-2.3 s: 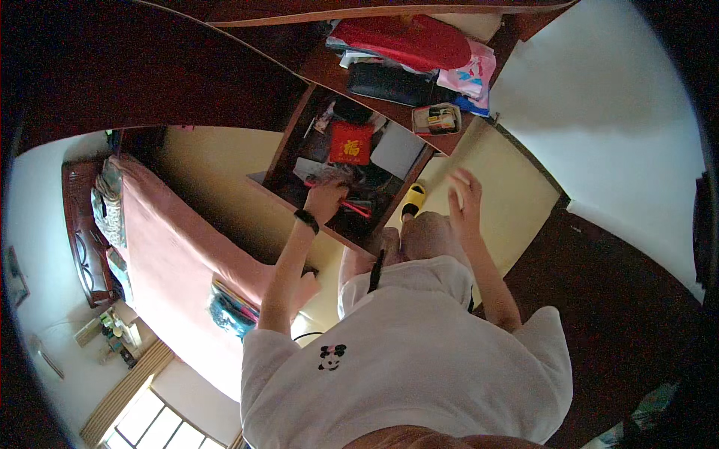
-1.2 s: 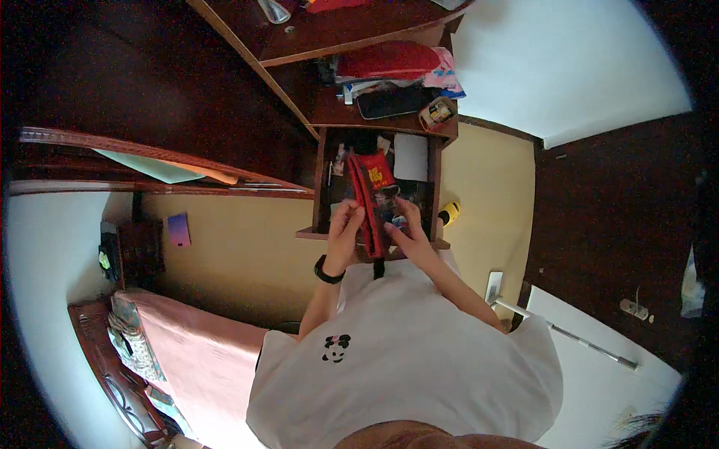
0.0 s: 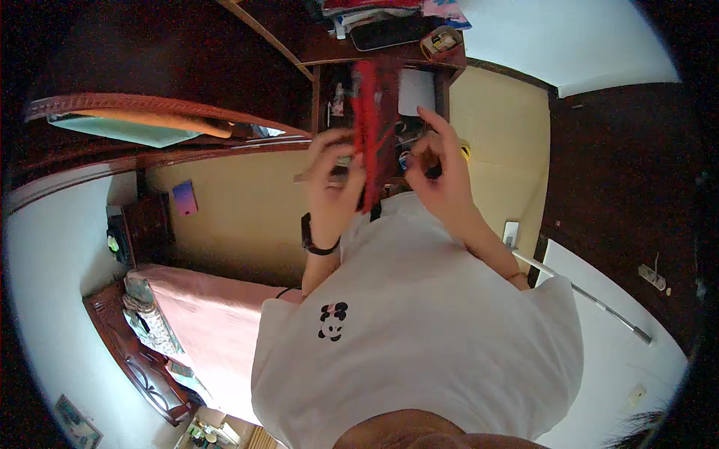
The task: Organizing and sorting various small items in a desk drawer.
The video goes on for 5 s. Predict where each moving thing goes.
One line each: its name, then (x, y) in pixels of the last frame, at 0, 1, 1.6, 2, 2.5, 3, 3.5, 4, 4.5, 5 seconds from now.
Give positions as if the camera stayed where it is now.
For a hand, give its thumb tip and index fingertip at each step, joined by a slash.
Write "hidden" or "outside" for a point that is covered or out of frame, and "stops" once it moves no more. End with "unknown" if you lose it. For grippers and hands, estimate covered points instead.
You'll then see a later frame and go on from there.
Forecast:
dark mesh pencil pouch with red trim: (376, 135) (414, 140) outside stops
red envelope pouch with gold Fu character: (376, 106) (376, 106) (376, 106) (376, 106) (371, 106) (427, 35) (406, 117) (384, 116) (385, 128) (379, 142)
left hand: (362, 160)/(356, 152) (373, 162)/(371, 156) (330, 189)/(328, 184) (370, 127)/(351, 114) (355, 127)/(349, 120) (368, 83)/(366, 78) (368, 147)/(364, 144) (367, 137)/(347, 116) (375, 144)/(334, 108) (375, 149)/(337, 112)
right hand: (401, 167)/(422, 115) (430, 135)/(421, 107) (402, 10)/outside (436, 140)/(453, 121) (438, 133)/(448, 123) (435, 133)/(450, 120) (417, 132)/(416, 125) (408, 132)/(400, 132) (399, 145)/(408, 118) (405, 163)/(390, 150)

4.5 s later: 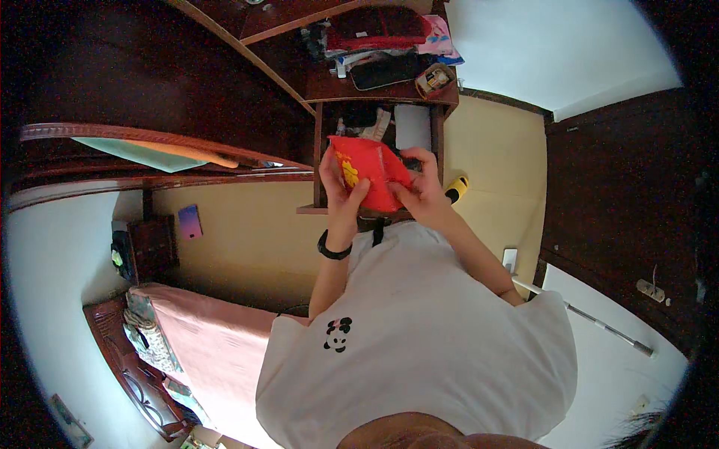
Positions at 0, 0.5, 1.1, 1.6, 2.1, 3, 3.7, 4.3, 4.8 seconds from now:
red envelope pouch with gold Fu character: (370, 174) (364, 185) (364, 177) (360, 179) (373, 186) (382, 211) (346, 184) (427, 122) (422, 124)
red card in clear plastic sleeve: hidden hidden hidden (407, 149) (405, 144) (411, 141) (417, 119) (398, 143) (386, 147)
left hand: (370, 182)/(334, 147) (370, 186)/(336, 152) (349, 180)/(341, 171) (334, 183)/(337, 173) (340, 202)/(351, 193) (369, 243)/(370, 228) (341, 200)/(327, 183) (368, 189)/(369, 181) (355, 185)/(361, 183)
right hand: (392, 183)/(400, 157) (397, 200)/(383, 187) (405, 178)/(408, 161) (415, 168)/(411, 167) (418, 156)/(419, 151) (434, 107)/(430, 103) (452, 142)/(456, 135) (414, 184)/(414, 173) (400, 191)/(396, 175)

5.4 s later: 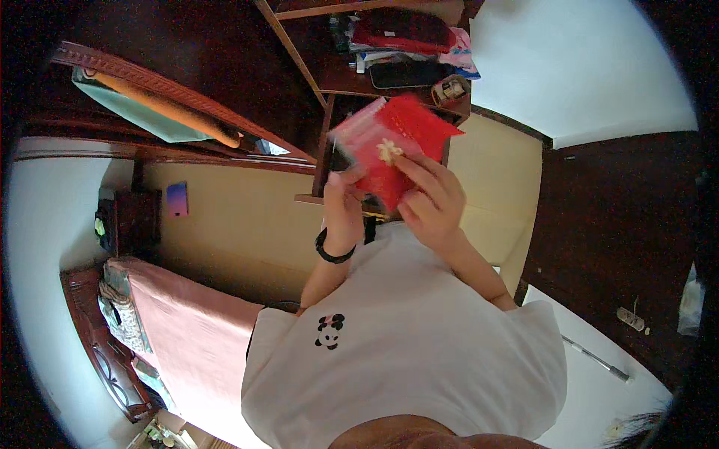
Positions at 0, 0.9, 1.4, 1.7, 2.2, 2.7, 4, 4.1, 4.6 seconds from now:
red envelope pouch with gold Fu character: (421, 126) (400, 207) (366, 181) (377, 184) (383, 184) (380, 191) (395, 209) (395, 208) (395, 201)
red card in clear plastic sleeve: (377, 152) (380, 158) (408, 131) (409, 121) (418, 115) (409, 125) (405, 179) (405, 182) hidden
left hand: (362, 173)/(372, 167) (361, 175)/(371, 169) (354, 181)/(338, 154) (358, 195)/(357, 162) (352, 176)/(351, 171) (354, 176)/(344, 178) (361, 180)/(374, 181) (363, 181)/(376, 183) (364, 174)/(379, 172)
right hand: (402, 192)/(416, 200) (413, 175)/(428, 142) (432, 139)/(453, 120) (433, 131)/(444, 120) (440, 128)/(462, 118) (430, 133)/(445, 124) (427, 177)/(421, 161) (426, 181)/(419, 166) (410, 191)/(405, 183)

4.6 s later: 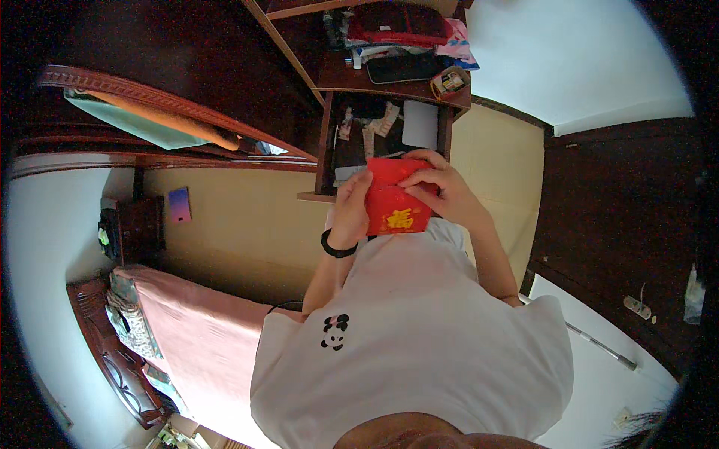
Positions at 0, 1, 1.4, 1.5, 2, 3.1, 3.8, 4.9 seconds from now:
red envelope pouch with gold Fu character: (399, 199) (402, 235) (400, 214) (401, 213) (402, 213) (402, 207) (424, 87) (393, 71)
pink ribbon: hidden (391, 161) (391, 161) (391, 161) (391, 161) (391, 161) (391, 161) (387, 179)
left hand: (366, 173)/(381, 170) (391, 216)/(388, 186) (393, 198)/(384, 171) (396, 196)/(386, 169) (397, 192)/(399, 173) (393, 186)/(375, 175) (360, 183)/(361, 181) (359, 197)/(362, 193)
right hand: (414, 188)/(407, 181) (414, 216)/(407, 213) (423, 205)/(423, 180) (422, 206)/(420, 191) (421, 202)/(416, 190) (420, 196)/(418, 187) (453, 100)/(451, 100) (408, 198)/(405, 179)

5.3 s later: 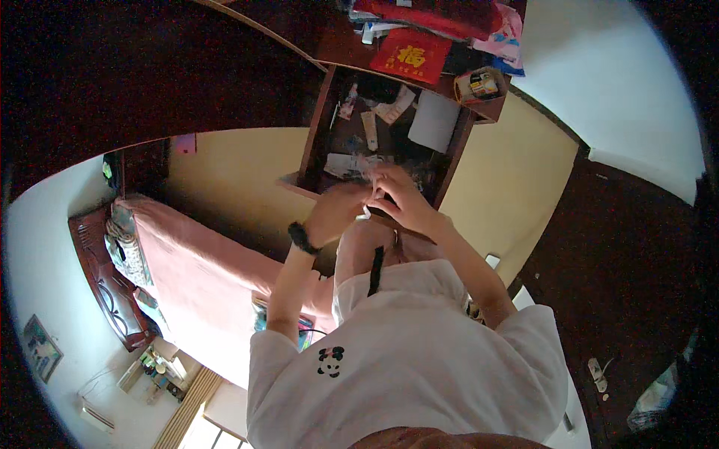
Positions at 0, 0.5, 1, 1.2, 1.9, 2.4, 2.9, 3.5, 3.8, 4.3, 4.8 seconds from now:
pink ribbon: (372, 180) (368, 178) (399, 43) outside (385, 27) stops
black case with paper sachets: (379, 90) (379, 90) (379, 90) (379, 90) (379, 90) (365, 88) (358, 97) (395, 165) (414, 162) (443, 139) (391, 10)
pink patterned packet bundled with dark cord: (348, 102) (348, 102) (348, 102) (348, 102) (348, 102) hidden hidden (361, 106) (363, 125) (361, 123) (368, 143)
left hand: (361, 202)/(375, 195) (253, 188)/(270, 193) (396, 109)/(411, 112) (388, 17)/(395, 10) (371, 140)/(359, 118) (363, 116)/(356, 104) (359, 127)/(353, 110) (364, 132)/(360, 116) (371, 145)/(367, 126) (375, 147)/(370, 124) (360, 142)/(365, 130)
right hand: (375, 204)/(375, 184) (455, 178)/(449, 175) (471, 33)/(447, 21) outside (380, 114)/(387, 107) (379, 88)/(398, 81) (373, 102)/(383, 98) (406, 185)/(413, 184) (430, 182)/(435, 177) (471, 162)/(467, 155) outside

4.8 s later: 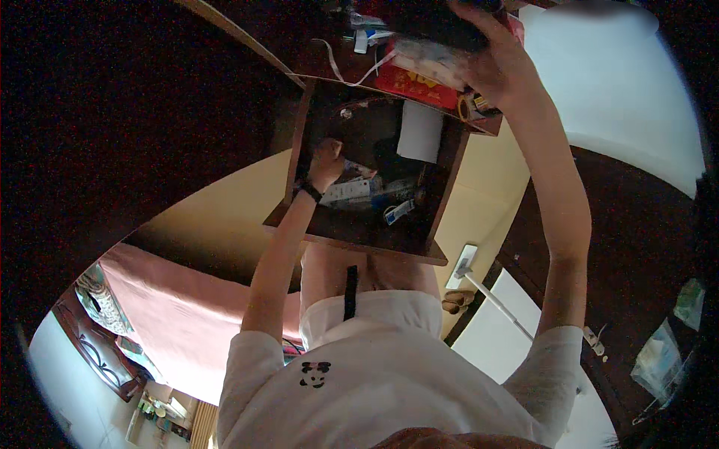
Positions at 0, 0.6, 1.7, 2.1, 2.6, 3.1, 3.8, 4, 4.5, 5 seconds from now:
pink patterned packet bundled with dark cord: (357, 167) (357, 166) (384, 106) (374, 54) (345, 52) (339, 53) (346, 58) (341, 62) (347, 47) (345, 51)
white paper pad with brown strap: (419, 131) (419, 131) (419, 131) (419, 131) (415, 124) (414, 142) (439, 110) (422, 21) (412, 44) (411, 50)
left hand: (335, 159)/(339, 146) (337, 163)/(349, 148) (310, 125)/(310, 99) (329, 46)/(346, 28) (327, 60)/(326, 29) (325, 66)/(330, 38) (332, 64)/(338, 37) (333, 68)/(337, 35) (345, 62)/(340, 26) (336, 80)/(332, 48)
right hand: (455, 5)/(439, 1) outside outside (496, 148)/(500, 136) (392, 136)/(407, 115) (428, 155)/(428, 141) (458, 89)/(453, 67) (467, 66)/(453, 28) (453, 70)/(415, 53) (446, 76)/(423, 59)

